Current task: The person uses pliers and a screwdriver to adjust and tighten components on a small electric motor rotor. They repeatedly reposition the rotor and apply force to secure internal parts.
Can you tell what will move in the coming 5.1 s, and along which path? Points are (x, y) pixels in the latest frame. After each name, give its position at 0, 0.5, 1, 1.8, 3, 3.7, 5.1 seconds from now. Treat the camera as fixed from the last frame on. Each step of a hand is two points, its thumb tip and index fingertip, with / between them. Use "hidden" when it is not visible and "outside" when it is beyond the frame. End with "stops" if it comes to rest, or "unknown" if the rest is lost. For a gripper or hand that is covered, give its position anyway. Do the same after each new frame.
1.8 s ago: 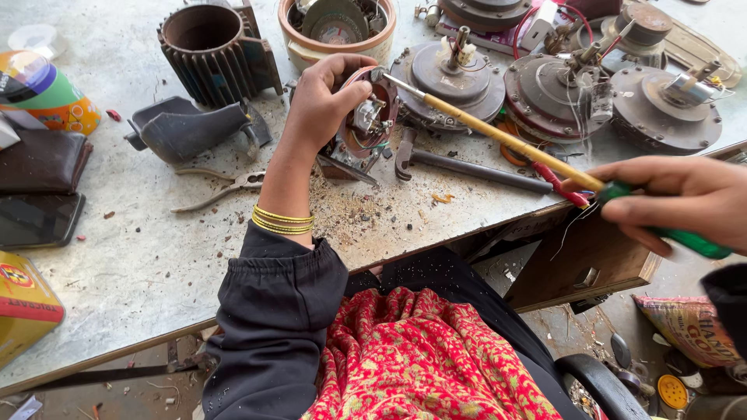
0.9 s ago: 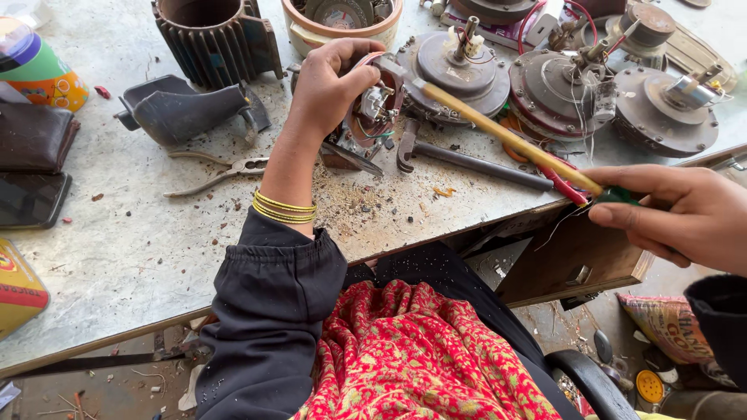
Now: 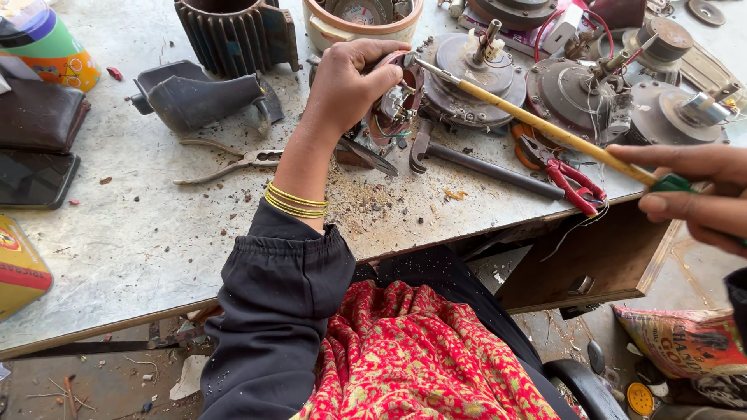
long screwdriver with yellow shaft and green handle: (584, 147) (573, 142) (578, 177) (517, 152) (544, 184) stops
bare metal long-nose pliers: (242, 160) (242, 160) (242, 160) (242, 160) (235, 155) (251, 71) (390, 68)
rotor-like assembly with metal coil and round red flange: (392, 100) (393, 98) (391, 105) (369, 112) (369, 112) (375, 110) (366, 88)
left hand: (395, 70)/(405, 46) (397, 65)/(406, 43) (403, 55)/(404, 31) (355, 42)/(368, 51) (237, 168)/(238, 143) (237, 78)/(236, 66) (436, 121)/(430, 115)
right hand: (642, 206)/(622, 160) (636, 207)/(614, 159) (629, 238)/(611, 194) (519, 148)/(504, 119) (420, 42)/(406, 21) (382, 85)/(374, 43) (423, 59)/(393, 80)

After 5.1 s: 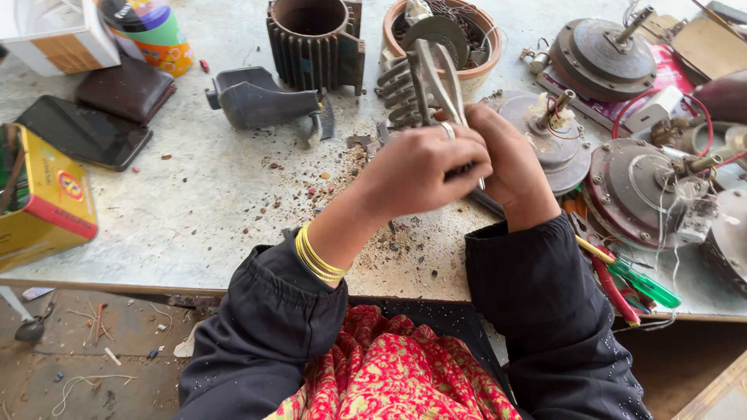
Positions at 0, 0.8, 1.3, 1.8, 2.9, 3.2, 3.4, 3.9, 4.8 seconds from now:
bare metal long-nose pliers: (449, 111) (476, 121) (480, 116) (487, 112) (517, 116) (500, 116) (482, 112) (524, 128) (595, 102)
rotor-like assembly with metal coil and round red flange: (423, 117) (413, 130) (416, 137) (422, 140) (390, 148) (388, 151) (403, 166) (409, 153) (436, 164)
left hand: (485, 172)/(480, 163) (467, 126)/(465, 116) (448, 123)/(457, 113) (436, 149)/(449, 131) (468, 150)/(477, 132) (460, 138)/(471, 124) (435, 130)/(444, 114) (455, 161)/(462, 144) (516, 95)/(502, 87)
right hand: (488, 101)/(451, 116) (486, 119)/(461, 114) (503, 108)/(464, 107) (505, 128)/(451, 116) (421, 171)/(422, 136) (409, 188)/(414, 134) (403, 213)/(441, 112) (395, 203)/(424, 127) (404, 179)/(442, 113)

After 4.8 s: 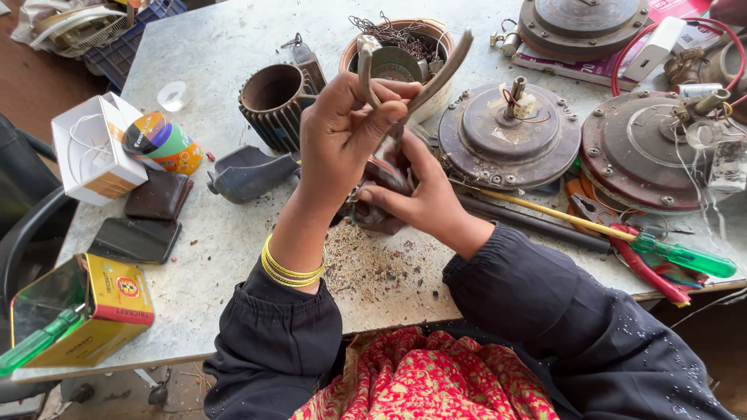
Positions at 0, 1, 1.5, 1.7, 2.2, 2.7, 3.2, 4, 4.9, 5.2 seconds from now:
bare metal long-nose pliers: (397, 111) (444, 162) (405, 147) (413, 150) (403, 261) (392, 271) (395, 269) (408, 282) (443, 286) (442, 264)
rotor-like assembly with metal coil and round red flange: (379, 181) (399, 194) (385, 196) (380, 186) (399, 180) (411, 185) (425, 188) (425, 194) (408, 184) (379, 169)
left hand: (397, 107)/(390, 103) (439, 162)/(439, 139) (385, 160)/(367, 158) (371, 145)/(359, 152) (335, 145)/(352, 163) (341, 147)/(366, 166) (365, 152)/(380, 170) (380, 159)/(387, 172) (367, 141)/(380, 162) (366, 127)/(359, 146)
right hand: (363, 201)/(381, 133) (440, 133)/(419, 154) (417, 162)/(395, 123) (434, 174)/(419, 150) (422, 269)/(399, 259) (405, 282)/(404, 297) (388, 301)/(409, 300) (398, 308)/(391, 289) (445, 296)/(425, 301) (444, 274)/(435, 256)

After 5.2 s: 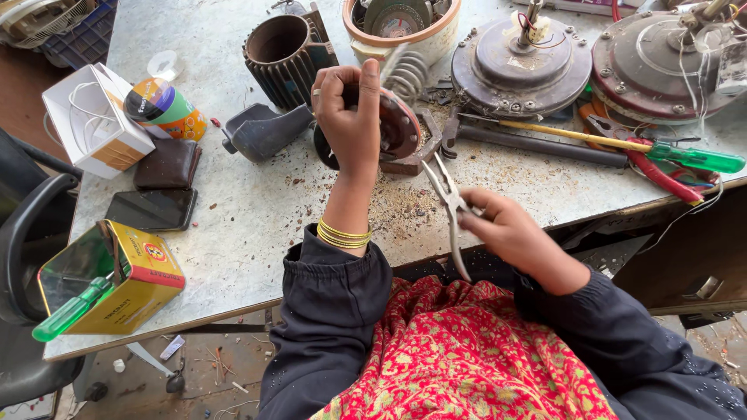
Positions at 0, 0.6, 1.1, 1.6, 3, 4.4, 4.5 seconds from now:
bare metal long-nose pliers: (453, 208) (469, 163) (449, 167) (455, 169) (465, 179) (452, 203) (454, 203)
rotor-like assembly with metal coil and round red flange: (388, 111) (396, 114) (389, 112) (399, 123) (399, 134) (411, 121) (413, 120)
left hand: (373, 67)/(366, 91) (397, 71)/(370, 89) (396, 75)/(372, 92) (379, 93)/(373, 113) (358, 92)/(369, 118) (392, 94)/(392, 111) (395, 94)/(393, 111)
right hand: (456, 216)/(445, 202) (417, 158)/(425, 136) (418, 146)/(403, 124) (410, 164)/(399, 135) (469, 187)/(473, 171) (479, 183)/(445, 231) (451, 206)/(448, 232)

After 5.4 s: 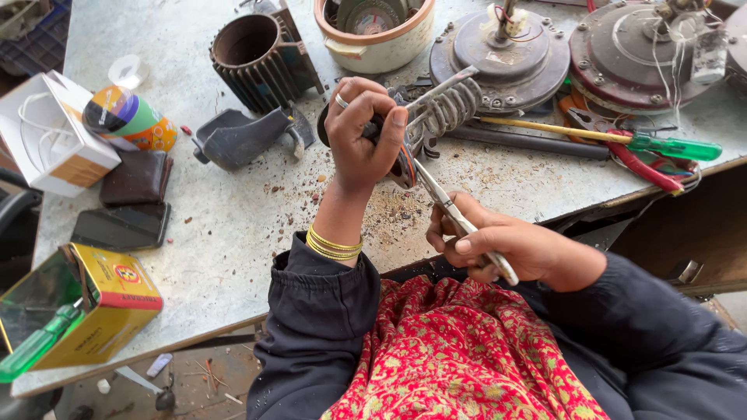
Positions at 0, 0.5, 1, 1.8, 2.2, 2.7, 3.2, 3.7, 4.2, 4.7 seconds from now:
bare metal long-nose pliers: (453, 215) (469, 209) (452, 196) (431, 195) (420, 202) (401, 191) (404, 214) (404, 216) (404, 220) (410, 216)
rotor-like assembly with metal coil and round red flange: (418, 126) (453, 118) (461, 124) (494, 155) (454, 166) (454, 166) (454, 166) (407, 145) (397, 132) (404, 128)
left hand: (403, 105)/(391, 114) (419, 113)/(408, 122) (368, 88)/(381, 114) (353, 110)/(333, 95) (409, 214)/(410, 198) (404, 219)/(431, 210) (401, 233)/(426, 218) (396, 232)/(411, 226) (394, 241)/(406, 229) (382, 233)/(405, 232)
right hand: (461, 247)/(436, 221) (464, 229)/(442, 207) (455, 220)/(447, 209) (418, 213)/(423, 214) (406, 199)/(416, 205) (388, 191)/(408, 202) (382, 130)/(401, 111) (348, 130)/(343, 102) (351, 133)/(343, 108) (357, 131)/(349, 105)

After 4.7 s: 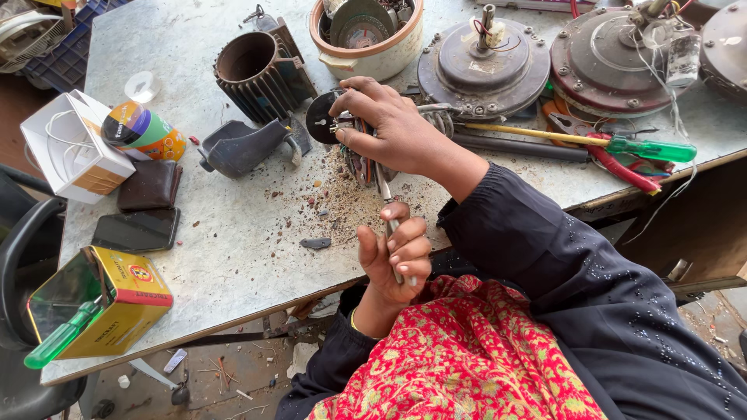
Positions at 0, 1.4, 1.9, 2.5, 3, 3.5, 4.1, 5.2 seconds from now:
bare metal long-nose pliers: (390, 213) (393, 212) (380, 211) (386, 210) (382, 213) (379, 217) (384, 204) (414, 198)
rotor-like assembly with metal coil and round red flange: (373, 134) (365, 139) (370, 138) (376, 136) (381, 135) (392, 130) stops
left hand: (365, 229)/(386, 227) (383, 217)/(408, 214) (367, 211)/(391, 212) (392, 203)/(402, 209) (385, 198)/(404, 199) (379, 200)/(406, 187) (383, 193)/(405, 183) (371, 99)/(372, 93)
right hand: (342, 137)/(335, 114) (420, 196)/(417, 172) (320, 129)/(310, 103) (328, 124)/(324, 119) (333, 123)/(323, 117) (413, 229)/(422, 196) (387, 259)/(390, 199) (443, 250)/(413, 196)

